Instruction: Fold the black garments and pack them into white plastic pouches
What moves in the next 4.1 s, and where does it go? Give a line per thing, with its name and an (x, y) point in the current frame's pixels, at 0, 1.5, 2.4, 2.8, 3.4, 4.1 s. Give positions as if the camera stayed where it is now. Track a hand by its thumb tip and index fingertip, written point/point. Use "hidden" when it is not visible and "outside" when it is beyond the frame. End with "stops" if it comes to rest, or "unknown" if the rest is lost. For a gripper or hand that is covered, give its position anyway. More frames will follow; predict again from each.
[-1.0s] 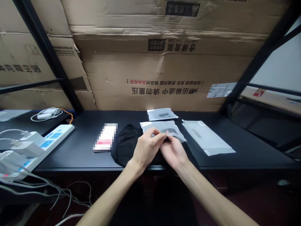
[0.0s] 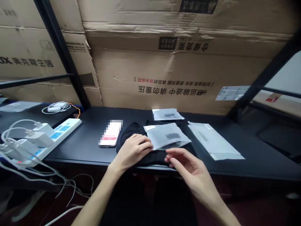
white plastic pouch: (167, 136) (169, 137) (167, 107) (167, 111) (170, 111) (170, 111)
black garment: (155, 156) (155, 156) (155, 156) (155, 156) (170, 142) (165, 142)
left hand: (152, 148)/(153, 148) (148, 146)/(148, 148) (145, 142)/(149, 136) (145, 142)/(149, 136) (147, 129)/(150, 126) (149, 119)/(150, 119)
right hand: (172, 158)/(168, 150) (189, 144)/(186, 131) (180, 109)/(172, 102) (169, 117)/(168, 109) (180, 125)/(177, 123) (183, 125)/(181, 123)

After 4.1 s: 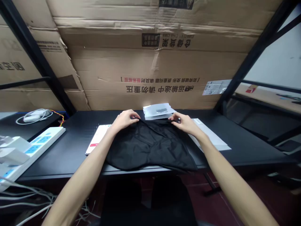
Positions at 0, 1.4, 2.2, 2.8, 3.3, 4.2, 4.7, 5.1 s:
black garment: (150, 144) (153, 149) (153, 150) (152, 150) (156, 145) (153, 135) (157, 136) (156, 135)
left hand: (139, 120)/(140, 120) (136, 139)/(138, 139) (135, 142)/(137, 142) (116, 169)/(121, 161) (117, 147)/(119, 146) (125, 127)/(122, 130) (109, 142)/(121, 134) (115, 134)/(121, 133)
right hand: (173, 122)/(171, 121) (178, 142)/(174, 141) (181, 146)/(176, 145) (194, 167)/(188, 163) (197, 143)/(195, 142) (179, 126)/(180, 123) (128, 148)/(138, 128) (126, 148)/(137, 131)

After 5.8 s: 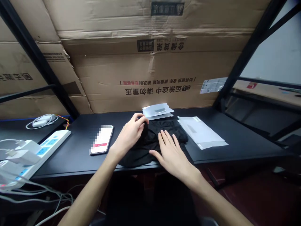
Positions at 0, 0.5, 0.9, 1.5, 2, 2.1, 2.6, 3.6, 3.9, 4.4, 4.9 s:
white plastic pouch: (201, 132) (201, 132) (201, 132) (201, 132) (201, 132) (201, 132) (197, 129) (158, 126) (155, 128) stops
black garment: (161, 131) (170, 132) (168, 131) (167, 131) (177, 135) (176, 136) (173, 135) (172, 137) (176, 139) (177, 136) (178, 135)
left hand: (143, 124)/(149, 125) (161, 135)/(167, 137) (155, 132)/(162, 124) (158, 133)/(152, 124) (180, 145)/(184, 130) (184, 148)/(186, 131) (192, 147)/(186, 131) (162, 131)/(172, 129) (174, 141)/(174, 136) (171, 137)/(171, 134) (172, 133)/(171, 130)
right hand: (149, 151)/(157, 135) (158, 155)/(162, 137) (156, 144)/(159, 130) (157, 146)/(159, 134) (187, 149)/(183, 151) (193, 140)/(192, 145) (196, 130)/(195, 132) (184, 139)/(182, 148) (182, 146)/(186, 164) (182, 149)/(178, 143) (178, 143)/(179, 146)

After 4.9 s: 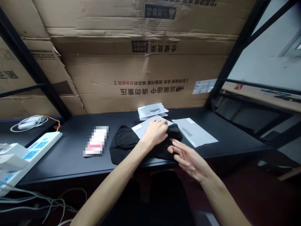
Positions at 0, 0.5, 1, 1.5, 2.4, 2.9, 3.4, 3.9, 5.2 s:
white plastic pouch: (150, 127) (148, 128) (145, 130) (145, 129) (147, 133) (146, 129) (144, 129) (147, 128) (145, 123)
black garment: (172, 134) (174, 129) (173, 125) (170, 127) (175, 135) (166, 144) (173, 137) (168, 144) (158, 137)
left hand: (166, 132)/(166, 130) (166, 127)/(167, 125) (166, 126)/(165, 124) (168, 132)/(166, 127) (157, 141)/(157, 135) (151, 136)/(154, 135) (148, 139)/(152, 140) (149, 138)/(154, 132) (154, 135)/(159, 132)
right hand: (171, 141)/(173, 144) (174, 131)/(175, 131) (171, 127)/(174, 127) (170, 124)/(169, 122) (176, 131)/(176, 127) (164, 143)/(162, 139) (173, 136)/(171, 131) (167, 144)/(166, 141) (153, 130)/(156, 128)

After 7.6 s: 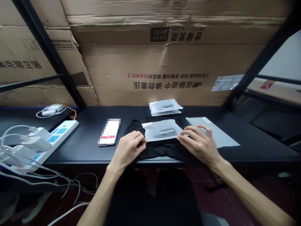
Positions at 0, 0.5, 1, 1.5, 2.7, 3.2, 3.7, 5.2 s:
white plastic pouch: (163, 130) (163, 131) (158, 130) (161, 110) (162, 103) (164, 103) (163, 104) (166, 103)
black garment: (159, 149) (159, 149) (159, 149) (159, 149) (159, 149) (159, 149) (159, 149) (160, 138)
left hand: (143, 140)/(143, 145) (142, 141)/(142, 145) (143, 140)/(143, 142) (138, 136)/(142, 128) (140, 138)/(142, 130) (141, 138)/(142, 131) (140, 138)/(142, 131) (147, 120)/(150, 112)
right hand: (180, 136)/(179, 139) (188, 136)/(188, 138) (167, 135)/(157, 127) (172, 115)/(166, 106) (160, 107)/(161, 99) (163, 106)/(165, 99) (161, 109)/(165, 101) (174, 119)/(175, 117)

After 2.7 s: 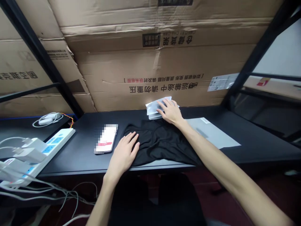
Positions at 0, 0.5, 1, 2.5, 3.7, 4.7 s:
left hand: (139, 143)/(140, 135) (139, 143)/(140, 135) (138, 143)/(140, 135) (145, 124)/(148, 116) (140, 131)/(144, 132) (122, 156)/(130, 149)
right hand: (158, 110)/(158, 102) (161, 108)/(163, 101) (159, 112)/(163, 104) (173, 121)/(173, 119) (181, 133)/(176, 133) (196, 156)/(188, 147)

